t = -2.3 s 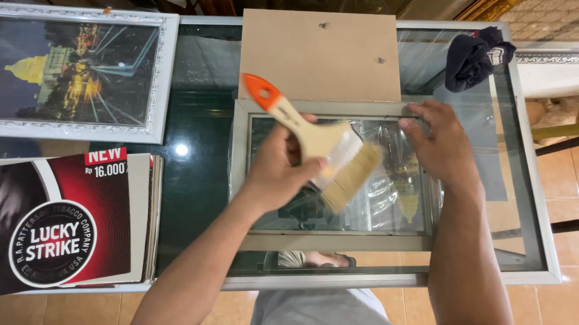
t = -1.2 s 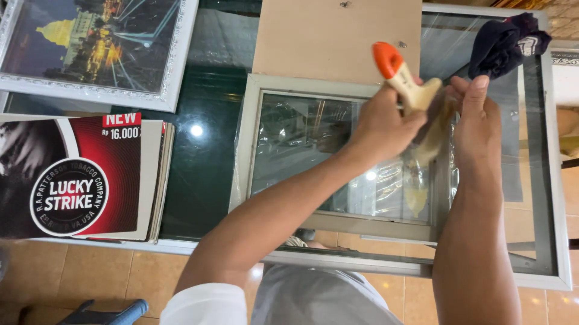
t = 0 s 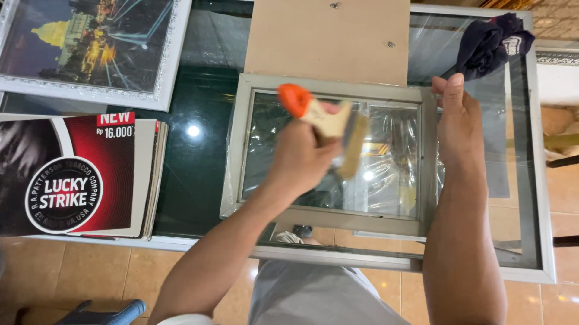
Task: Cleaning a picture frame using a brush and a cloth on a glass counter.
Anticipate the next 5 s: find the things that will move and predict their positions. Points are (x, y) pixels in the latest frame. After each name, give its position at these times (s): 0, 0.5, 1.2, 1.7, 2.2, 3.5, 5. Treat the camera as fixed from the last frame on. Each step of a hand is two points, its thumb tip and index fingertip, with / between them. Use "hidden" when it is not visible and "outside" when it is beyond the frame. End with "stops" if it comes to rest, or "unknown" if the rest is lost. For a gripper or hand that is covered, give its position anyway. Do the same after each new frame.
wide paintbrush with orange-tipped wooden handle: (326, 122) (276, 169) (209, 177) (349, 84) (286, 240) (400, 126) (348, 219)
left hand: (335, 148)/(338, 114) (300, 186)/(284, 155) (226, 203)/(213, 174) (244, 55)/(245, 52) (267, 72)/(254, 81) (276, 77)/(257, 80) (270, 75)/(255, 81)
right hand: (459, 77)/(435, 85) (456, 79)/(435, 87) (399, 118)/(412, 82) (341, 104)/(342, 77) (294, 247)/(259, 224) (414, 154)/(395, 135) (367, 236)/(334, 227)

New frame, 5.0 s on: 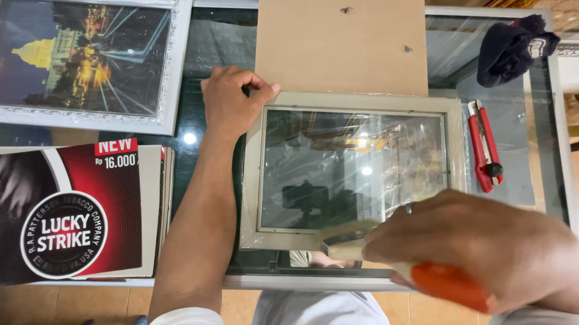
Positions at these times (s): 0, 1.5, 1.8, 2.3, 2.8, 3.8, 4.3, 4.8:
wide paintbrush with orange-tipped wooden handle: (394, 257) (508, 177) (364, 125) (523, 115) (468, 163) (477, 254) (408, 244) (342, 176)
left hand: (279, 88)/(262, 94) (275, 85)/(262, 93) (259, 73)/(256, 78) (278, 87)/(265, 82) stops
right hand: (417, 275)/(379, 267) (510, 169)/(512, 171) (356, 128)/(364, 117) (540, 107)/(535, 106) (460, 203)/(468, 176) (534, 240)/(507, 240) (413, 282)/(403, 251) (362, 242)/(352, 197)

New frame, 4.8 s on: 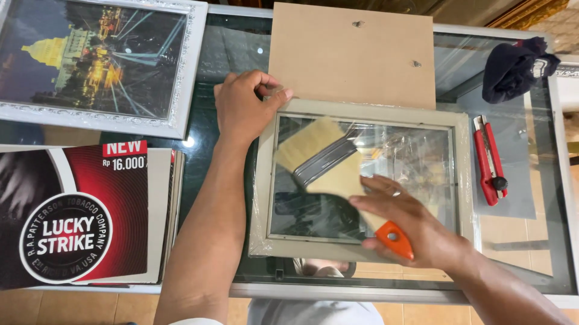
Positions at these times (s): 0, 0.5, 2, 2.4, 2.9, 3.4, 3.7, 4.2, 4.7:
wide paintbrush with orange-tipped wooden handle: (348, 185) (358, 236) (526, 138) (371, 140) (520, 152) (533, 146) (417, 177) (482, 150) (472, 164)
right hand: (367, 251)/(359, 206) (384, 267)/(374, 246) (530, 163)/(531, 175) (383, 150)/(373, 134) (552, 155)/(537, 145) (568, 167)/(556, 141) (448, 173)/(442, 162) (482, 170)/(490, 162) (470, 191)/(478, 174)

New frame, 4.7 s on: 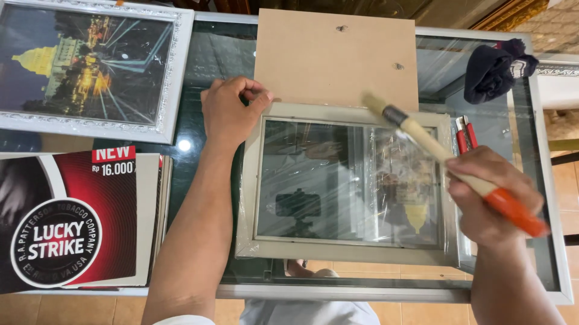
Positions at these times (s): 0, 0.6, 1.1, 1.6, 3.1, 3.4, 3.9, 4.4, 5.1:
wide paintbrush with orange-tipped wooden handle: (448, 161) (434, 223) (403, 197) (351, 167) (293, 195) (281, 62) (312, 177) (349, 233) (362, 230)
left hand: (270, 97)/(262, 96) (266, 94)/(260, 92) (384, 215)/(388, 190) (352, 184)/(355, 172) (294, 210)/(304, 200) (285, 82)/(292, 62) (313, 192)/(321, 180) (350, 248)/(359, 237) (365, 243)/(372, 231)
right hand: (447, 187)/(454, 171) (489, 239)/(452, 225) (465, 186)/(421, 150) (425, 136)/(419, 116) stops

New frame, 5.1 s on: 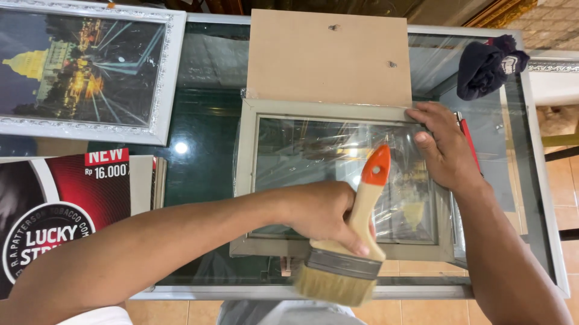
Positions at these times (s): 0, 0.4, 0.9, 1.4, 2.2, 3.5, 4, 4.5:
wide paintbrush with orange-tipped wooden handle: (354, 230) (347, 65) (391, 161) (439, 214) (409, 132) (299, 191) (257, 207) (277, 124)
left hand: (356, 244)/(364, 231) (355, 82)/(344, 82) (391, 181)/(388, 169) (440, 235)/(436, 222) (419, 142)/(425, 124) (314, 195)/(314, 170) (279, 215)/(262, 195) (245, 94)/(245, 90)
right hand: (415, 134)/(411, 115) (416, 135)/(411, 114) (422, 135)/(411, 115) (492, 124)/(455, 84) (502, 120)/(459, 83) (467, 122)/(444, 91) (318, 225)/(315, 161) (292, 137)/(279, 117)

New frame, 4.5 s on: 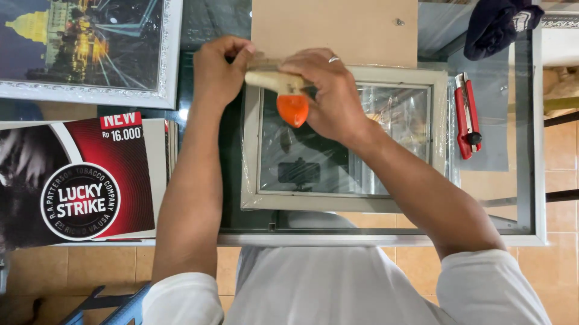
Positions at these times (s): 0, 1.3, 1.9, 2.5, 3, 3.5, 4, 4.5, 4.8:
wide paintbrush with orange-tipped wooden handle: (280, 84) (413, 166) (392, 231) (421, 214) (439, 127) (475, 195) (400, 169) (321, 136) (462, 126)
left hand: (249, 55)/(249, 52) (274, 72)/(259, 67) (274, 73)/(256, 70) (273, 72)/(256, 67) (272, 72)/(255, 68) (262, 66)/(256, 66) (260, 55)/(253, 61) stops
right hand: (296, 98)/(283, 76) (384, 175)/(372, 153) (375, 241)/(363, 220) (409, 234)/(394, 205) (429, 146)/(429, 115) (444, 197)/(443, 184) (394, 172)/(388, 154) (315, 144)/(313, 120) (456, 129)/(451, 111)

